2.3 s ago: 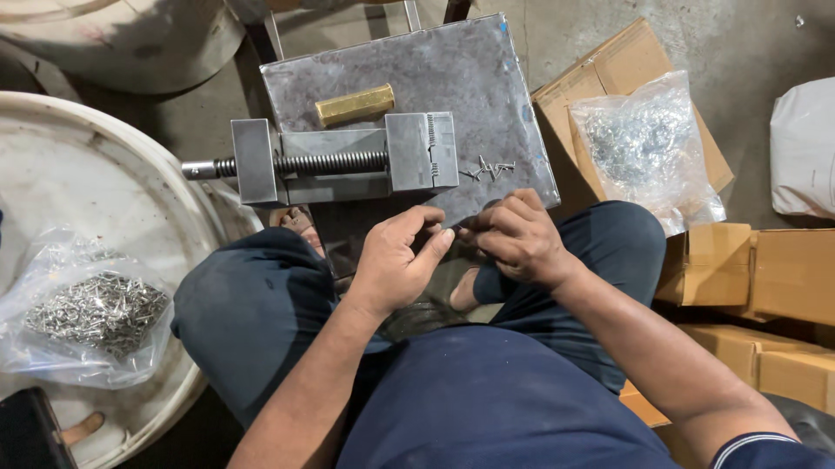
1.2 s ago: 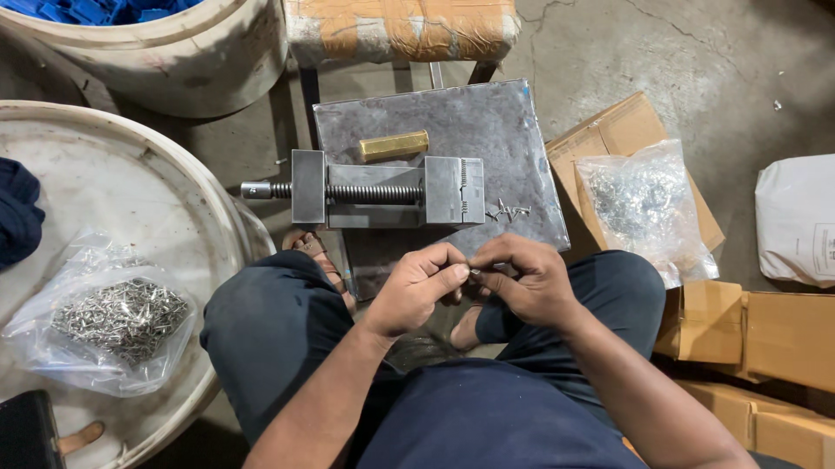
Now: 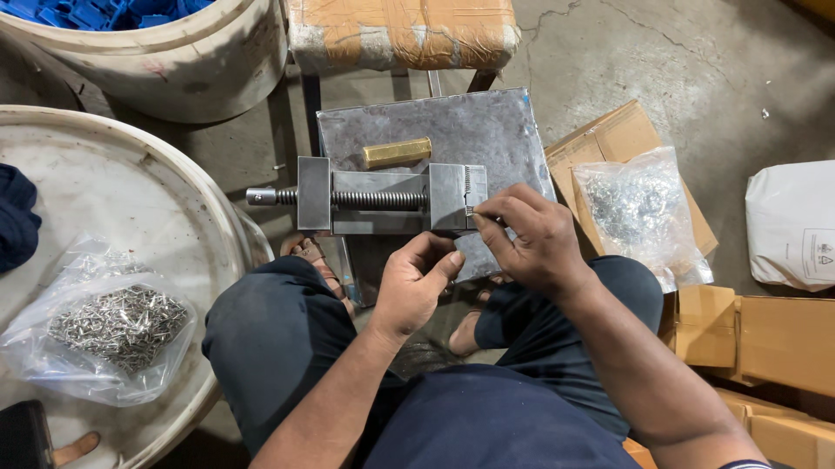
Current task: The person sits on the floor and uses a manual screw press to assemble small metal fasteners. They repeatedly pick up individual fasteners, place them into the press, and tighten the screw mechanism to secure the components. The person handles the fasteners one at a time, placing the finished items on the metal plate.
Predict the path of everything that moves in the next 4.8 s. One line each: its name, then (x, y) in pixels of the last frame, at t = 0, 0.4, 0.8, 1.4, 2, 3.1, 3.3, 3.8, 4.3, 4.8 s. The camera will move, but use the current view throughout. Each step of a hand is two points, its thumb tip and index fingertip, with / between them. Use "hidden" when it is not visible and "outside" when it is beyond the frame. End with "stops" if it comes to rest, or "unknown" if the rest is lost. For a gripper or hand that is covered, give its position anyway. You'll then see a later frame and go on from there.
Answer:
small metal pin: hidden hidden hidden hidden (518, 214) (501, 240) (502, 246) (479, 259) (483, 208) (476, 208)
left hand: (459, 256)/(459, 257) (464, 257)/(462, 257) (464, 255)/(462, 255) (475, 260)/(465, 253) (477, 265)/(467, 257) (478, 266)/(470, 257) (478, 271)/(472, 259) (482, 270)/(486, 269) (485, 273)/(480, 254) (486, 277)/(482, 258)
right hand: (478, 221)/(481, 212) (481, 213)/(484, 204) (480, 212)/(479, 199) (529, 232)/(529, 219) (525, 218)/(528, 209) (508, 251)/(510, 238) (506, 249)/(512, 243) (485, 260)/(484, 255) (494, 215)/(498, 206) (485, 215)/(486, 206)

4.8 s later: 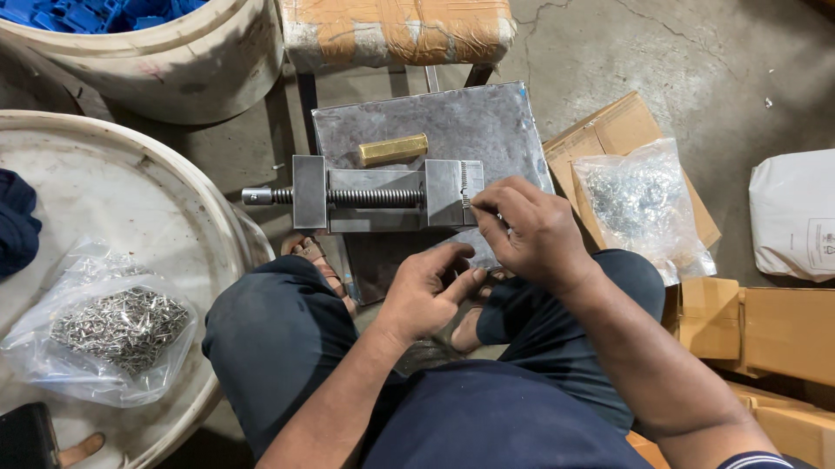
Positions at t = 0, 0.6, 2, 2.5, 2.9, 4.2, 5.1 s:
small metal pin: hidden (539, 192) (474, 246) (470, 214) (465, 214) hidden hidden
small metal pin: hidden hidden hidden hidden hidden (477, 255) (471, 211)
right hand: (478, 212)/(478, 203) (548, 198)/(549, 186) (483, 247)/(487, 242) (477, 218)/(481, 210) (476, 221)/(476, 207) (489, 258)/(494, 251) (478, 216)/(481, 204)

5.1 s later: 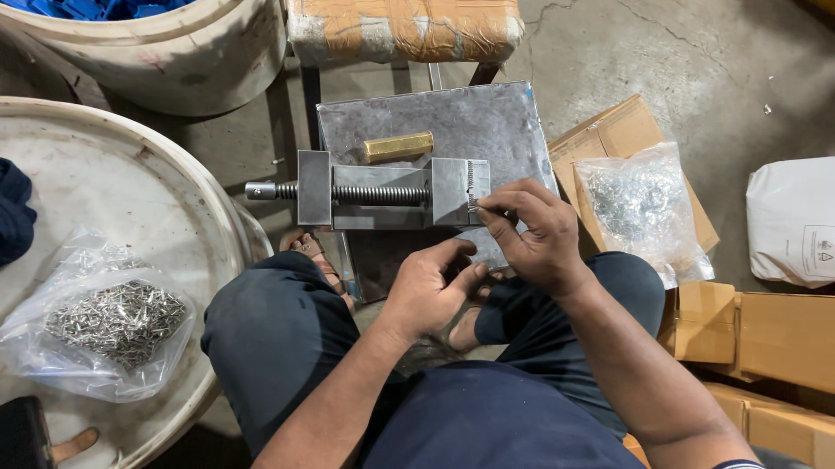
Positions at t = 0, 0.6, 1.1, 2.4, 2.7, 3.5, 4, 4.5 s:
small metal pin: hidden hidden hidden (500, 213) (500, 242) (483, 242) (470, 213) hidden
right hand: (482, 213)/(485, 202) (536, 210)/(538, 200) (516, 214)/(514, 200) (510, 219)/(513, 210) (515, 236)/(511, 238) (491, 245)/(493, 240) (482, 217)/(484, 208) (498, 208)/(499, 194)

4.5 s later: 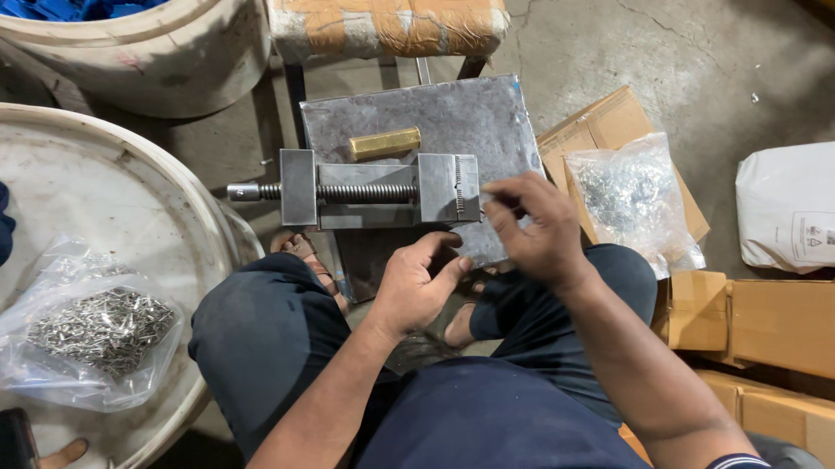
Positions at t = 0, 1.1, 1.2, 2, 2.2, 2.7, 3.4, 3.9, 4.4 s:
small metal pin: hidden (486, 211) (489, 213) (473, 251) (480, 248) (465, 208) hidden hidden hidden
small metal pin: hidden hidden hidden hidden hidden hidden hidden (487, 209) (518, 213)
left hand: (467, 260)/(464, 244) (475, 264)/(469, 247) (476, 265)/(469, 248) (472, 264)/(471, 261) (473, 261)/(470, 255) (470, 262)/(467, 244) stops
right hand: (490, 203)/(491, 189) (494, 227)/(494, 216) (494, 224)/(494, 217) (482, 254)/(481, 246) (485, 248)/(489, 242) (475, 213)/(479, 204) (509, 199)/(511, 188) (493, 218)/(500, 209) (525, 210)/(526, 210)

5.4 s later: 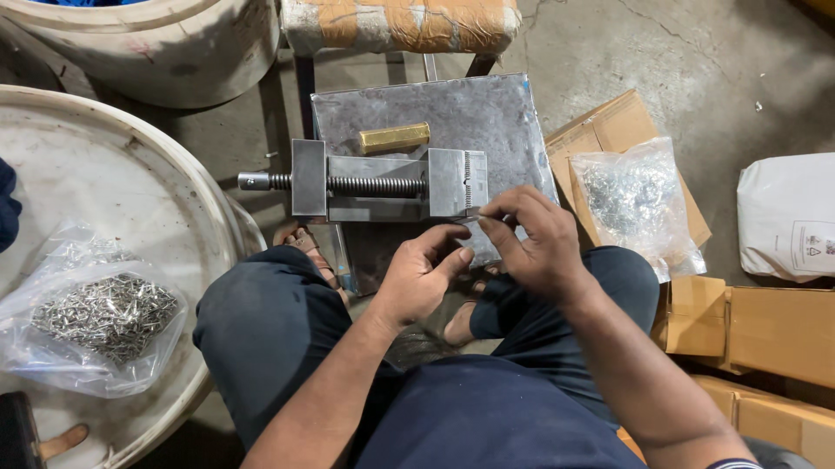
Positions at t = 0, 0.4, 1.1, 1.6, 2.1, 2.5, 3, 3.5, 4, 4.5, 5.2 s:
small metal pin: hidden hidden (498, 200) (499, 207) (502, 202) (503, 204) (481, 250) (476, 261) (477, 222) (470, 210) (471, 214)
left hand: (470, 252)/(473, 238) (475, 257)/(476, 229) (478, 261)/(472, 241) (479, 262)/(474, 241) (479, 262)/(473, 243) (480, 263)/(473, 242) (478, 257)/(479, 249) (474, 268)/(472, 276) (462, 253)/(467, 243) (466, 260)/(469, 242) (469, 263)/(469, 235)
right hand: (486, 220)/(491, 211) (474, 214)/(475, 202) (510, 212)/(511, 197) (520, 210)/(511, 198) (517, 213)/(516, 200) (515, 210)/(517, 203) (490, 244)/(487, 250) (484, 261)/(479, 254) (484, 231)/(490, 224) (477, 213)/(483, 205) (482, 216)/(481, 202)

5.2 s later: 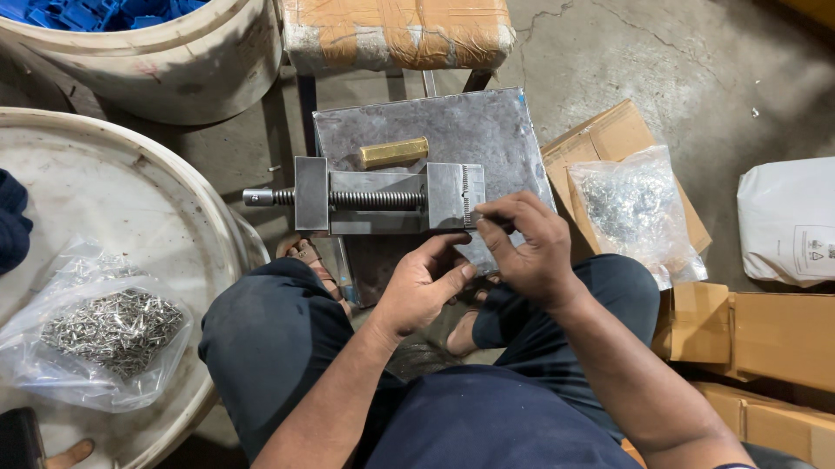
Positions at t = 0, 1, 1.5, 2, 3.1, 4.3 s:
small metal pin: hidden (491, 216) (493, 238) (471, 262) (465, 226) hidden
left hand: (473, 270)/(472, 242) (476, 272)/(474, 244) (477, 270)/(476, 245) (463, 257)/(471, 268) (472, 264)/(478, 243) (344, 234)/(338, 218)
right hand: (484, 223)/(482, 210) (496, 224)/(495, 214) (495, 242)/(495, 238) (477, 265)/(480, 257) (470, 229)/(476, 213) (475, 237)/(484, 156)

